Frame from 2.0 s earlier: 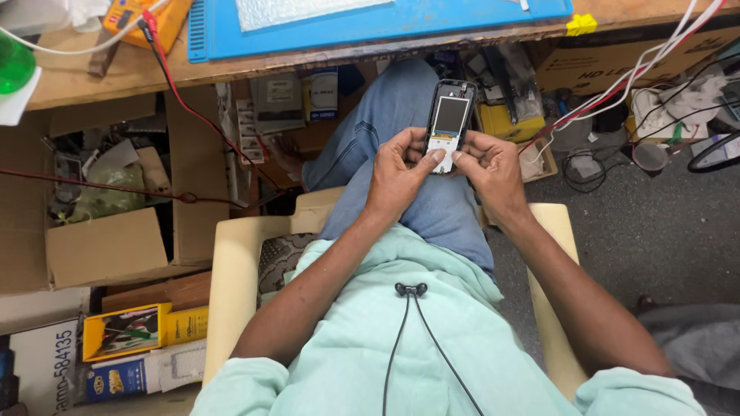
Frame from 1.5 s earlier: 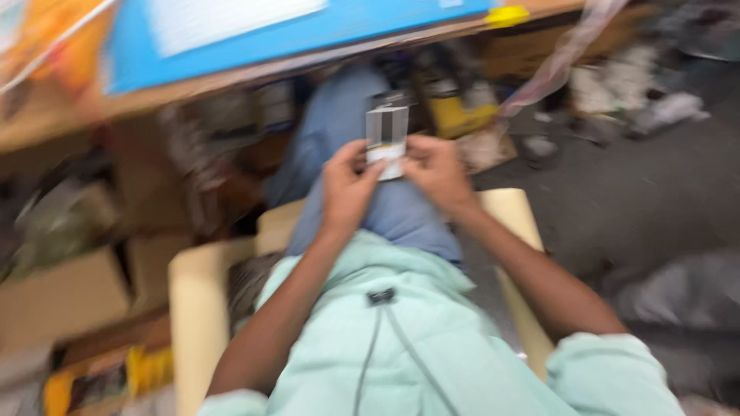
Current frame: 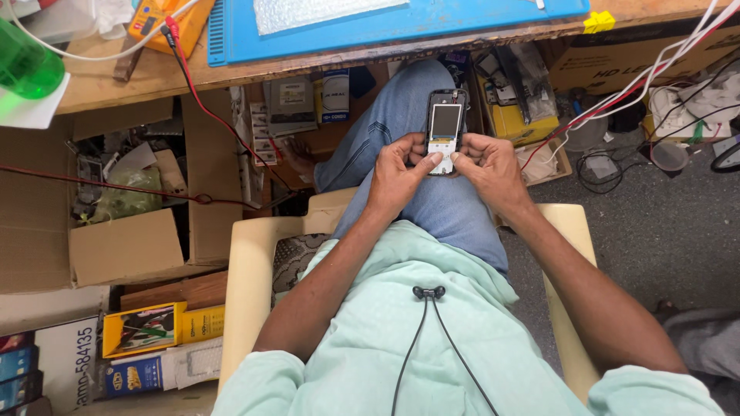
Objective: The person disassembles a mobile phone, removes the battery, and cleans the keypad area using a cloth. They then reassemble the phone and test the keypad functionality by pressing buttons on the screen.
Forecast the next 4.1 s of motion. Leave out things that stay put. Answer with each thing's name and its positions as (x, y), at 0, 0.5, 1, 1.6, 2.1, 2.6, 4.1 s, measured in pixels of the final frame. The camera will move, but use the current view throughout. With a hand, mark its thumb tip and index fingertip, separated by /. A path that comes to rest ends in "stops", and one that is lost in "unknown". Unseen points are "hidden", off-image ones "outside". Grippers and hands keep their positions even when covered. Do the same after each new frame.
left hand: (440, 156)/(437, 143) (440, 152)/(437, 147) (440, 153)/(438, 151) (440, 156)/(437, 152) (441, 157)/(436, 148) (440, 156)/(434, 153) (438, 156)/(426, 155)

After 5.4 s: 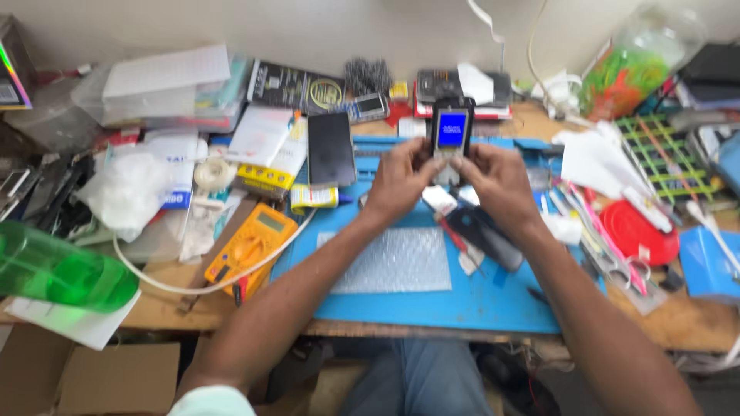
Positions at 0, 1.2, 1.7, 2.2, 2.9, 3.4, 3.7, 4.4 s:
black keypad phone with front cover removed: (451, 140) (447, 147) (449, 145) (439, 145) (438, 146) (442, 145) (441, 146) (437, 150)
left hand: (445, 152)/(441, 144) (435, 162)/(437, 156) (439, 181)/(438, 151) (434, 176)/(435, 155) (433, 175)/(431, 157) (422, 172)/(432, 153) (430, 176)/(430, 157) (433, 175)/(432, 166)
right hand: (454, 155)/(453, 155) (447, 171)/(444, 168) (447, 173)/(444, 165) (446, 184)/(443, 152) (440, 185)/(438, 155) (443, 179)/(442, 156) (442, 178)/(441, 156) (439, 176)/(438, 166)

